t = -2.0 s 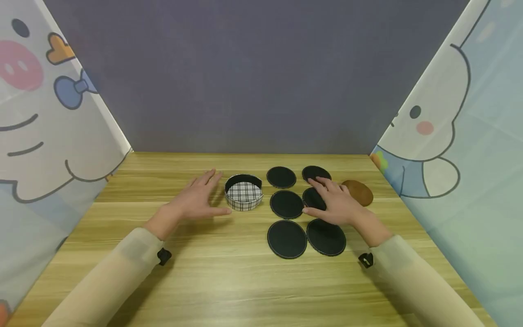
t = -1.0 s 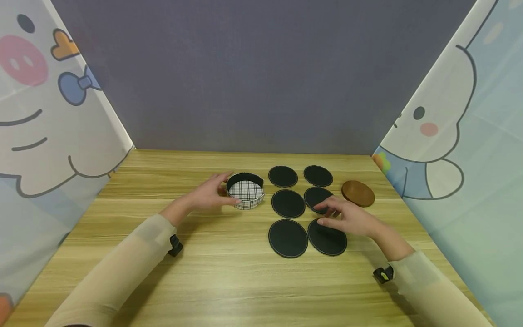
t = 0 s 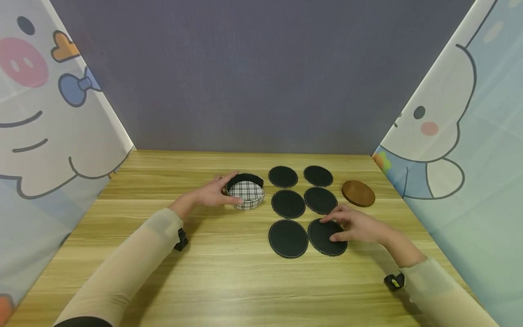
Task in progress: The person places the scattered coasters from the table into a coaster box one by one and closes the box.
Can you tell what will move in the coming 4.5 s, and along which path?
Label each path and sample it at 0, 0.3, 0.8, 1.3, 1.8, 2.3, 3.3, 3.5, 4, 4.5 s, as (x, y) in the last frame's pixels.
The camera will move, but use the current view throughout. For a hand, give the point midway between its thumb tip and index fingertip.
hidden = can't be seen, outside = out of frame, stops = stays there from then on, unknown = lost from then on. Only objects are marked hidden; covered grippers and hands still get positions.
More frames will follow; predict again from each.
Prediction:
round black coaster: (328, 237) (327, 237) (329, 240) (329, 239) (330, 240) (329, 240) (323, 219) (318, 217) (304, 203) (289, 200)
right hand: (329, 236) (329, 237) (331, 238) (328, 242) (332, 250) (331, 250) (323, 226) (317, 222) (302, 209) (286, 203)

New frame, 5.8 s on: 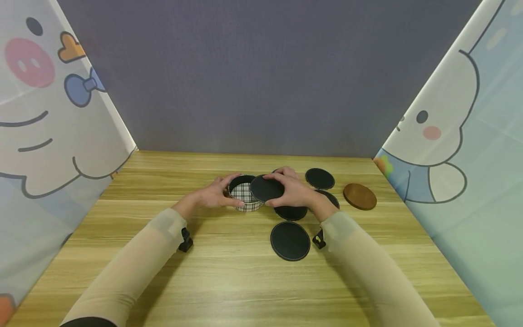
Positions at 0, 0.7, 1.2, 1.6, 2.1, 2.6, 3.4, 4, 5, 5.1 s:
round black coaster: (267, 189) (253, 188) (248, 188) (247, 188) (248, 188) (247, 193) stops
right hand: (263, 191) (249, 190) (244, 189) (244, 190) (244, 191) (246, 190) (272, 198) (291, 224) (300, 243) (299, 244)

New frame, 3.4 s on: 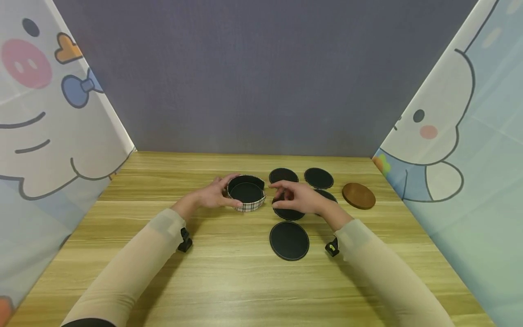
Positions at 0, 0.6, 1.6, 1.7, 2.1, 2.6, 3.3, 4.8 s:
round black coaster: (289, 241) (289, 241) (286, 242) (285, 242) (280, 244) (276, 245) (276, 244) (281, 225)
right hand: (271, 198) (291, 224) (299, 243) (298, 244) (292, 249) (283, 250) (276, 255) (279, 232)

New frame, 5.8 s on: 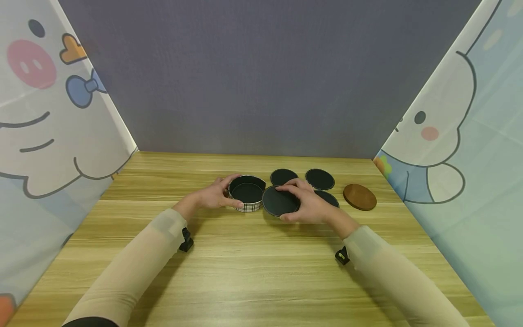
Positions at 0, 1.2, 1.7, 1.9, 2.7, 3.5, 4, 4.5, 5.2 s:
round black coaster: (281, 202) (263, 189) (254, 188) (252, 188) (248, 188) stops
right hand: (278, 205) (259, 191) (250, 191) (247, 191) (245, 191) (251, 191) (280, 192) (296, 203) (293, 212)

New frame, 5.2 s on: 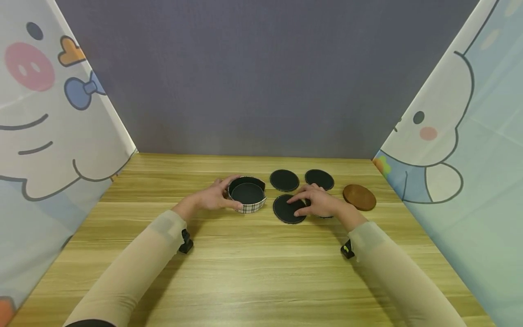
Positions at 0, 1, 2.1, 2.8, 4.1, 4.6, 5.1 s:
round black coaster: (290, 209) (288, 212) (287, 212) (287, 202) (264, 190) (255, 190) (249, 190)
right hand: (292, 212) (292, 218) (286, 217) (285, 206) (261, 193) (252, 192) (247, 191)

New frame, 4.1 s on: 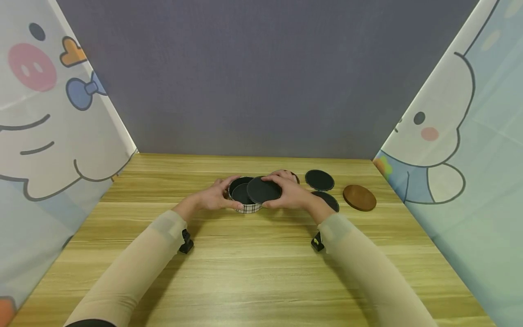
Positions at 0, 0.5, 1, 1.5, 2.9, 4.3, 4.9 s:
round black coaster: (264, 191) (256, 190) (250, 190) stops
right hand: (261, 193) (253, 192) (247, 191) (245, 192) (246, 194) (326, 197) (328, 207)

